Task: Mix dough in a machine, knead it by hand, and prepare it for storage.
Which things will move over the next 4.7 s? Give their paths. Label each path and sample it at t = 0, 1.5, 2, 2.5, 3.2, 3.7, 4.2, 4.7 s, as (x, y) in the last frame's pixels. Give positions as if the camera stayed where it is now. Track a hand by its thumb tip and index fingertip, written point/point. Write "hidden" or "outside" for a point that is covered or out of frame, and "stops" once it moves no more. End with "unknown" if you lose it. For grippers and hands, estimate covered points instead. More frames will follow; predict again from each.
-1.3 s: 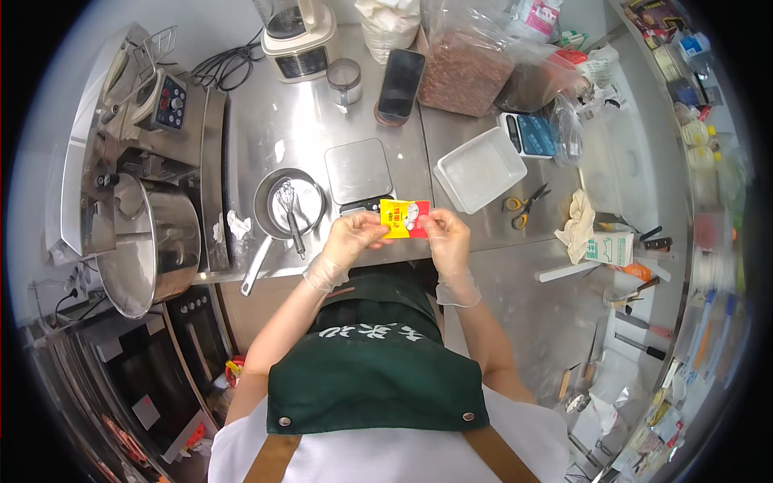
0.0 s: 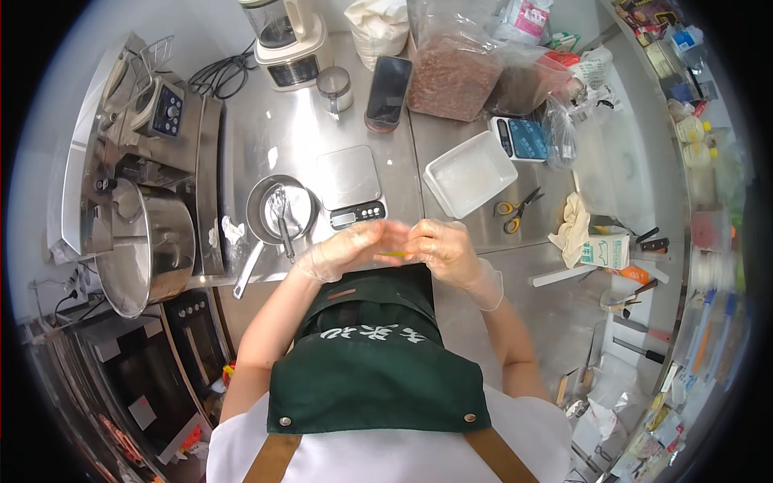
yellow and red sachet: (397, 252) (339, 228) (310, 227) (305, 234) (301, 237) (293, 235) (280, 223) (296, 219)
yellow-handled scissors: (516, 211) (517, 227) (380, 246) (329, 241) (322, 240) (312, 234) (377, 224) (386, 224)
left hand: (382, 223)/(409, 233) (334, 231)/(340, 222) (302, 229)/(310, 221) (297, 237)/(305, 230) (293, 240)/(302, 234) (286, 237)/(294, 230) (276, 224)/(283, 218) (289, 217)/(303, 213)
right hand: (415, 249)/(415, 250) (513, 241)/(520, 245) (389, 257)/(394, 221) (361, 271)/(360, 228) (349, 271)/(352, 229) (332, 261)/(335, 225) (380, 254)/(391, 221) (385, 211)/(374, 197)

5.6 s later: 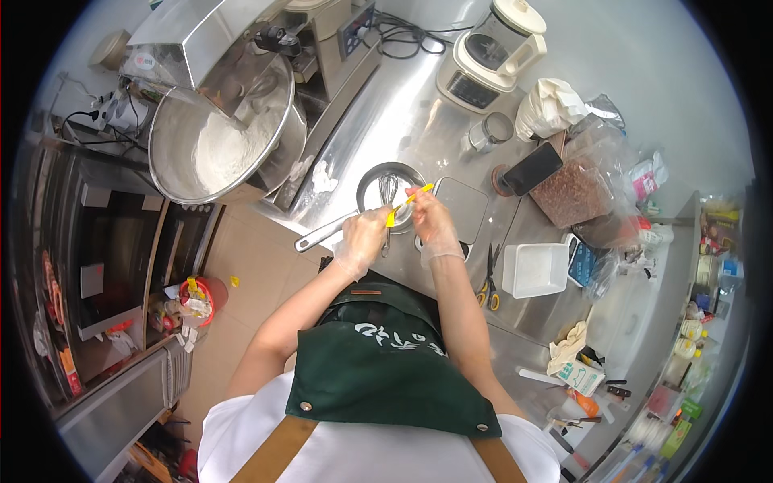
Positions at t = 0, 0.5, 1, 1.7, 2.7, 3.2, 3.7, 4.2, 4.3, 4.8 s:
yellow and red sachet: (393, 217) (394, 208) (406, 201) (407, 196) (406, 198) (402, 198) (405, 194) (396, 193) (407, 185) (248, 258)
left hand: (386, 221)/(393, 210) (397, 200)/(390, 205) (395, 188)/(395, 190) (405, 194)/(410, 191) (408, 196)/(411, 194) (404, 194)/(407, 192) (399, 192)/(404, 191) (284, 242)/(277, 230) (260, 281)/(256, 273) (246, 371)/(246, 366)
right hand: (417, 190)/(411, 191) (402, 227)/(404, 215) (414, 210)/(416, 208) (420, 204)/(423, 195) (422, 210)/(423, 206) (421, 208)/(421, 203) (424, 204)/(423, 198) (427, 196)/(426, 191) (431, 193)/(431, 192) (297, 229)/(302, 238)

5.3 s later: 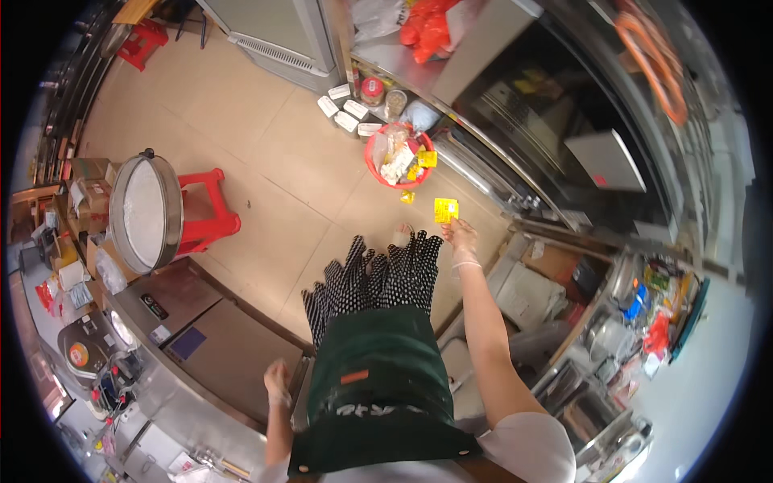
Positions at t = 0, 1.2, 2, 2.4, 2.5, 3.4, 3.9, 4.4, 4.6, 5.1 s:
yellow and red sachet: (446, 210) (392, 165) (392, 165) (392, 165) (392, 165) (392, 165) hidden hidden hidden hidden
empty yellow sachet: (407, 197) (407, 197) (441, 170) (425, 152) (425, 152) (425, 152) hidden hidden hidden hidden
left hand: (282, 365)/(287, 366) (365, 233)/(363, 229) (372, 217)/(371, 215) (415, 181)/(416, 174) (410, 182)/(409, 171) (350, 261)/(352, 247) (337, 259)/(343, 247) (485, 388)/(494, 381) (503, 442)/(517, 439) (490, 439)/(499, 433)
right hand: (452, 218)/(448, 220) (410, 209)/(415, 202) (441, 175)/(446, 173) (439, 179)/(443, 177) (435, 179)/(438, 177) (422, 253)/(424, 247) (440, 425)/(439, 423) (491, 460)/(491, 462) (492, 466)/(495, 466) (479, 466)/(486, 466)

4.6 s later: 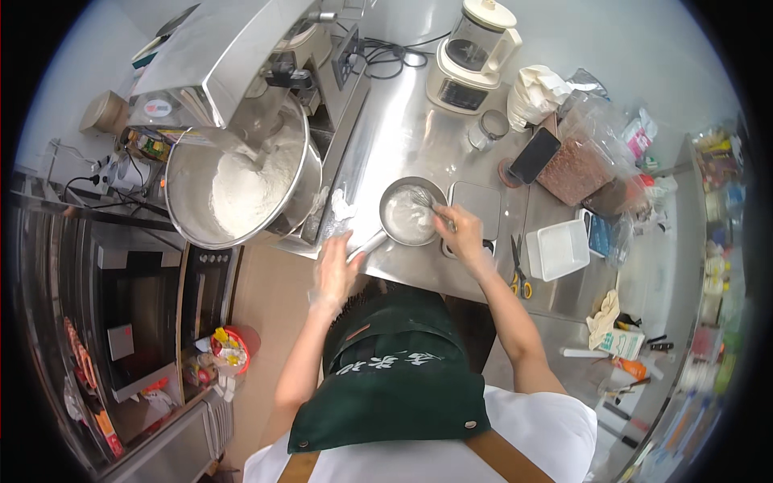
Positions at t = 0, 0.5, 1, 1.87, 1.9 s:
metal whisk: (432, 208) (418, 236) (418, 222) (433, 227) (428, 231)
left hand: (355, 256)/(345, 237) (377, 256)/(372, 239) stops
right hand: (435, 222)/(439, 212) (427, 256)/(425, 244) (423, 245)/(421, 232) (443, 247)/(440, 238) (439, 249)/(435, 239)

